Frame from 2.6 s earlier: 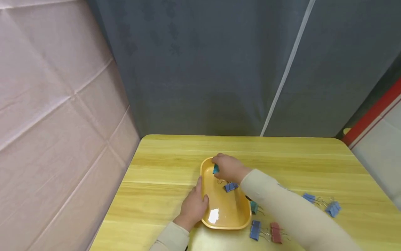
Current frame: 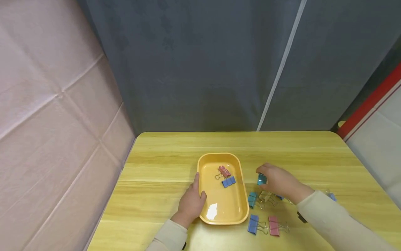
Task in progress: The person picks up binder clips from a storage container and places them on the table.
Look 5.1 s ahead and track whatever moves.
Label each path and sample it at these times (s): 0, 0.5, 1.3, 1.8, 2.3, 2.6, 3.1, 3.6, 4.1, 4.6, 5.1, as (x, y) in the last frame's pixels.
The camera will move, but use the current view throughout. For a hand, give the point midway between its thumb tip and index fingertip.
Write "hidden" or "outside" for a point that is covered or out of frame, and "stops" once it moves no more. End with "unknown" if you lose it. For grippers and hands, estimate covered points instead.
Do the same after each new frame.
teal binder clip: (262, 179) (270, 186) (279, 196) (284, 203) (288, 210) (290, 214) (291, 220) (292, 225) (292, 228) stops
right hand: (259, 182) (267, 188) (276, 199) (281, 206) (285, 214) (286, 219) (289, 224) (292, 229) stops

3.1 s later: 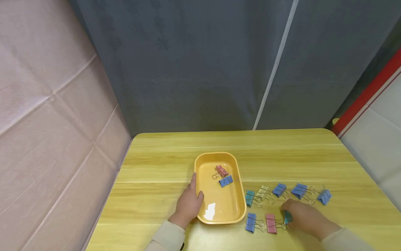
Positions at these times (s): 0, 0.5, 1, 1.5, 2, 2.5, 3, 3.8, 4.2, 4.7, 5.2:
teal binder clip: (288, 218) (289, 222) (289, 225) stops
right hand: (286, 221) (289, 227) (291, 229) (290, 228) (290, 229) (289, 228) (290, 228) (282, 202) (275, 188) (257, 181) unknown

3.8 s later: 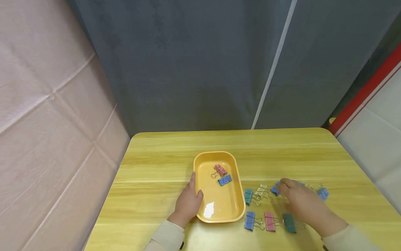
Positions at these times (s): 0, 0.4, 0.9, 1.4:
right hand: (281, 200) (274, 186) (256, 179) unknown

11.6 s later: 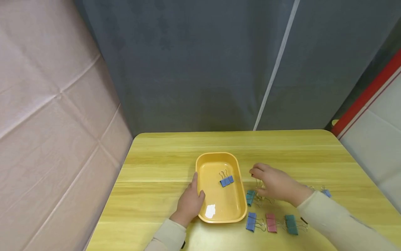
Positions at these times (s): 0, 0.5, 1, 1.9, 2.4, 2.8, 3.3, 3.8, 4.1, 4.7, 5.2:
pink binder clip: (253, 174) (265, 179) (276, 185) hidden hidden hidden hidden hidden hidden hidden hidden
right hand: (254, 182) (267, 187) (279, 195) (302, 209) (309, 216) (313, 219) (312, 227) (304, 225) stops

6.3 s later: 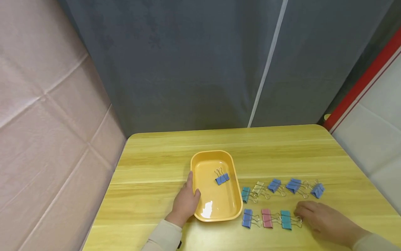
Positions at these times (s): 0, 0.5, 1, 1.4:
right hand: (299, 220) (299, 213) (289, 195) (273, 185)

